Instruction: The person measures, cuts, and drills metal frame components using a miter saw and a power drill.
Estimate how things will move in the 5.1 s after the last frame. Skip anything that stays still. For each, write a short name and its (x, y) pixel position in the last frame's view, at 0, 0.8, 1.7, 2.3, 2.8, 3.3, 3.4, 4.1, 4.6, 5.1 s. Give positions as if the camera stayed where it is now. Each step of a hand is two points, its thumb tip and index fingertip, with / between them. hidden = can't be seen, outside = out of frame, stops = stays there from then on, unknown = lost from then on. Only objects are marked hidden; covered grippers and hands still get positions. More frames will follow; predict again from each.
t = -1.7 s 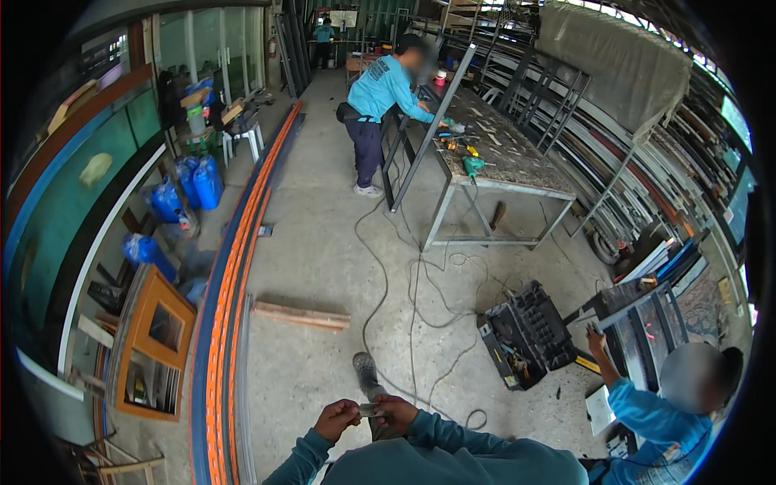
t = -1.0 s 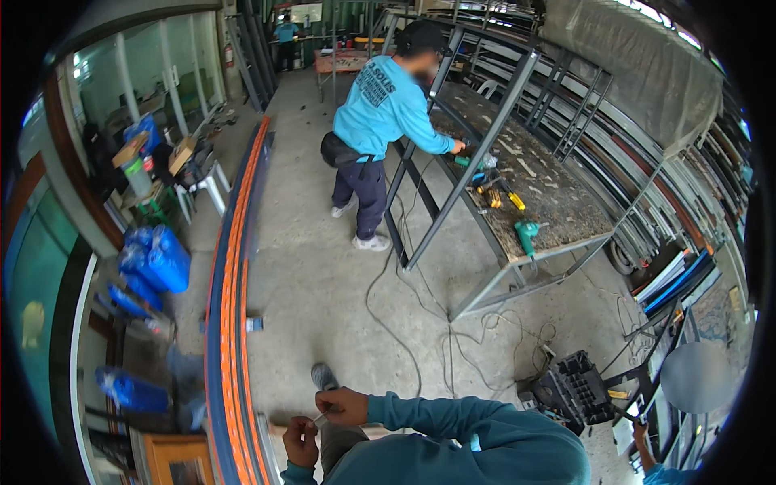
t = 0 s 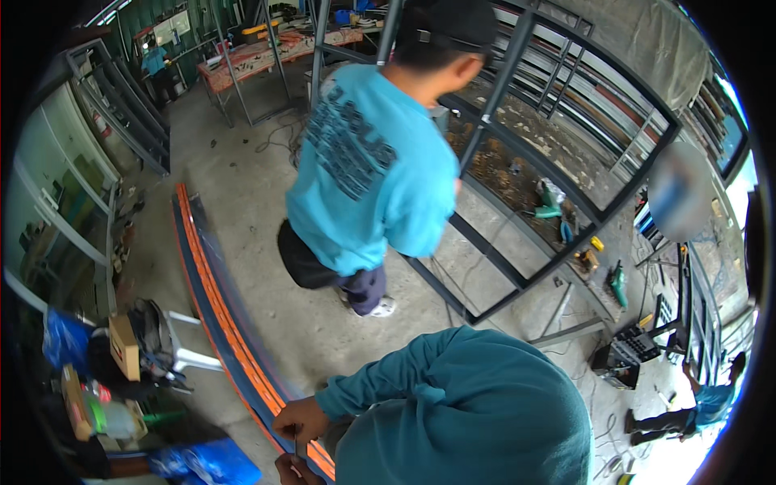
small aluminum angle bracket: (298, 446) (209, 176) (225, 78) (257, 53) (294, 48) (329, 39) (333, 36) (360, 32) (354, 27) (344, 28)
left hand: (298, 454)/(298, 453) (199, 169)/(200, 172) (222, 76)/(222, 77) (253, 52)/(253, 53) (288, 53)/(293, 52) (327, 38)/(329, 39) (333, 36)/(334, 37) (359, 33)/(359, 34) (348, 25)/(347, 26) (315, 38)/(309, 39)
right hand: (298, 435)/(294, 431) (213, 174)/(214, 175) (230, 79)/(230, 77) (258, 53)/(257, 53) (296, 47)/(296, 47) (330, 38)/(330, 38) (335, 35)/(335, 35) (359, 30)/(360, 31) (355, 26)/(354, 26) (345, 28)/(343, 28)

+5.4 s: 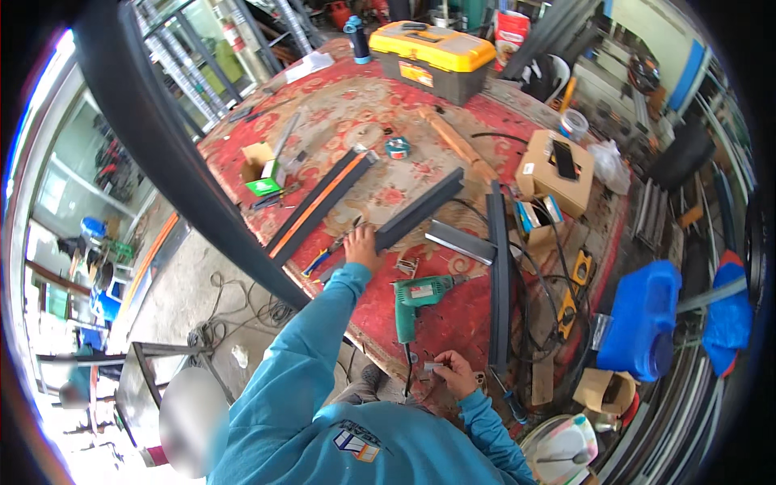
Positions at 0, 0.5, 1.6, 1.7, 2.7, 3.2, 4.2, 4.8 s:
dark gray aluminum profile with orange tape: (416, 212) (396, 229) stops
small aluminum angle bracket: (432, 366) (360, 365) (185, 270) (186, 264) hidden hidden (278, 413) (418, 399)
left hand: (384, 251)/(373, 227) (347, 349)/(345, 335) (174, 302)/(173, 299) (170, 289)/(169, 286) (237, 128)/(240, 116) (190, 200)/(188, 199) (281, 410)/(286, 411) (416, 397)/(422, 393)
right hand: (438, 366)/(438, 360) (365, 375)/(365, 371) (186, 268)/(186, 274) (185, 260)/(186, 266) (170, 322)/(171, 324) (198, 362)/(197, 362) (277, 417)/(284, 417) (415, 407)/(422, 403)

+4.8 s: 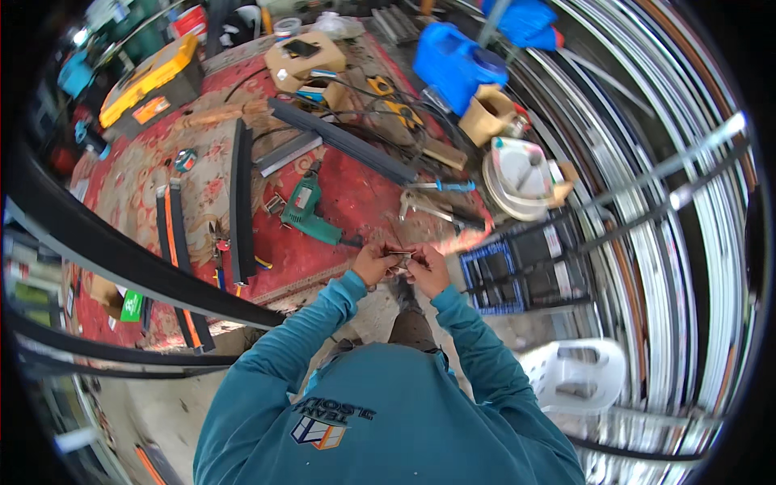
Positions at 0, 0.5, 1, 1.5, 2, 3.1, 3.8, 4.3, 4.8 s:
dark gray aluminum profile with orange tape: (241, 201) (238, 193) (243, 178) (370, 196) (409, 206) (253, 257) (217, 227) (310, 214) (351, 254)
green corded power drill: (303, 206) (303, 206) (303, 206) (303, 206) (303, 206) (303, 206) (348, 199) (523, 242) (525, 225)
small aluminum angle bracket: (403, 256) (372, 192) (385, 198) stops
small aluminum angle bracket: hidden hidden hidden hidden hidden (312, 238) (268, 222) (298, 198) (298, 247)
left hand: (399, 256)/(399, 251) (273, 212)/(256, 208) (253, 233)/(239, 237) (323, 229)/(326, 207) (357, 192)/(351, 190) (305, 244)/(296, 240) (264, 222)/(254, 223) (299, 202)/(293, 202) (301, 244)/(299, 247)
right hand: (409, 261)/(408, 253) (385, 196)/(375, 186) (365, 215)/(355, 206) (396, 207)/(370, 174) (456, 252)/(461, 215) (312, 222)/(313, 199) (359, 206)/(353, 206) (523, 296)/(516, 256) (545, 287)/(520, 239)

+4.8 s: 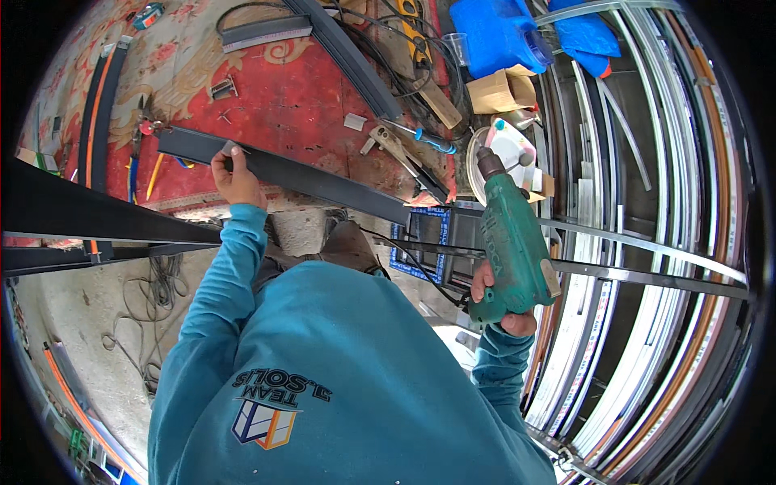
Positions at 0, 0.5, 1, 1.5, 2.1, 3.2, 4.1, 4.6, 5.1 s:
dark gray aluminum profile with orange tape: (289, 173) (333, 163) (269, 178) (328, 176) (329, 177) (285, 188) (274, 192) (274, 195) (267, 197)
green corded power drill: (514, 242) (552, 185) (476, 186) (497, 167) (396, 187) (303, 177) (238, 210) (215, 211) (215, 218)
small aluminum angle bracket: (230, 149) (265, 156) (191, 163) (267, 174) (221, 200) (225, 179) stops
left hand: (235, 147)/(232, 150) (268, 153)/(264, 158) (190, 170)/(188, 166) (263, 178)/(261, 176) (227, 201)/(221, 202) (229, 185)/(217, 186) stops
right hand: (505, 318)/(498, 250) (571, 243)/(538, 182) (499, 205)/(480, 202) (521, 195)/(501, 183) (449, 230)/(402, 181) (325, 207)/(298, 145) (275, 231)/(217, 181) (249, 223)/(192, 185) (252, 230)/(190, 193)

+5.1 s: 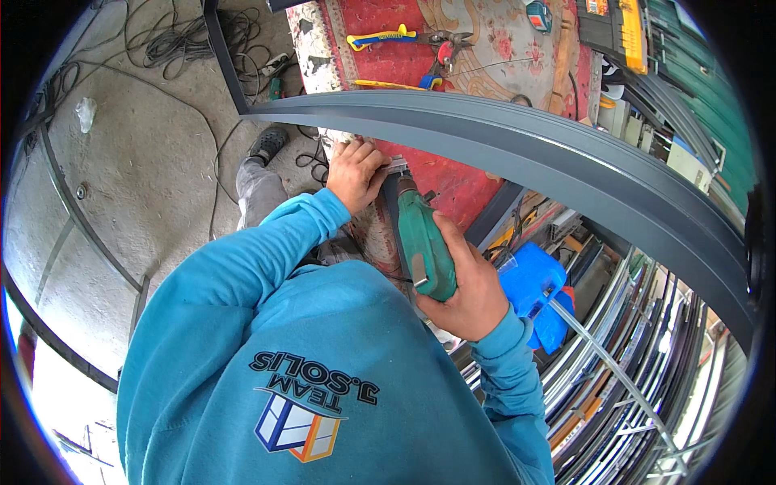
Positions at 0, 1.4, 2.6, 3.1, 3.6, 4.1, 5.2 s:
dark gray aluminum profile with orange tape: (393, 224) (393, 204) (396, 221) (398, 222) (395, 220) (401, 232) (391, 207)
green corded power drill: (424, 246) (428, 234) (428, 238) (432, 237) (429, 235) (430, 224) (418, 234)
right hand: (427, 290)/(445, 211) (439, 291)/(436, 200) (427, 284)/(446, 205) (425, 286)/(451, 216) (424, 280)/(448, 206) (434, 275)/(444, 189) (419, 279)/(435, 200)

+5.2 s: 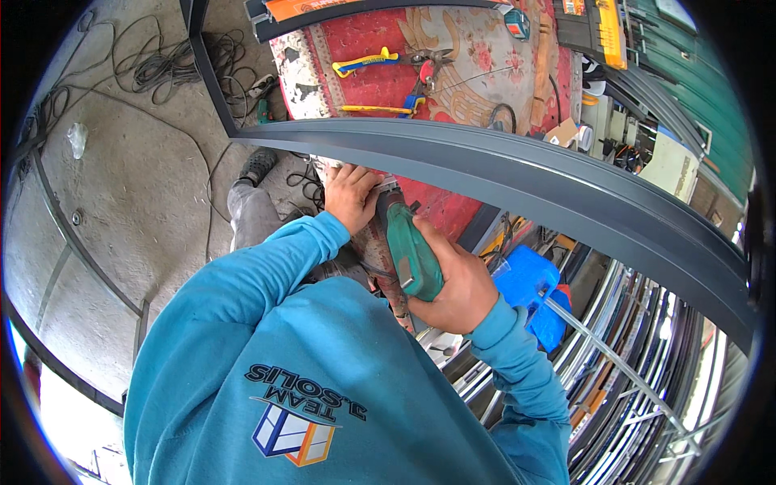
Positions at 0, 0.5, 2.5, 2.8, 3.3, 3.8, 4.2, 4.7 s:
dark gray aluminum profile with orange tape: (383, 224) (399, 249) (411, 266) stops
green corded power drill: (411, 252) (436, 235) (440, 200) stops
metal hand rivet gun: hidden hidden (442, 292) (461, 303) (467, 305) (428, 307) (416, 328) (391, 324)
left hand: (374, 188)/(378, 180) (379, 191)/(383, 181) (449, 284)/(453, 279) (486, 306)/(485, 303) (489, 302)/(482, 299) (461, 298)/(453, 297) (459, 302)/(448, 308) (392, 272)/(388, 281)
right hand: (415, 293)/(425, 219) (435, 276)/(452, 214) (435, 311)/(445, 300) (454, 323)/(456, 303) (454, 320)/(467, 304) (415, 329)/(435, 307) (414, 337)/(412, 332) (390, 335)/(407, 315)

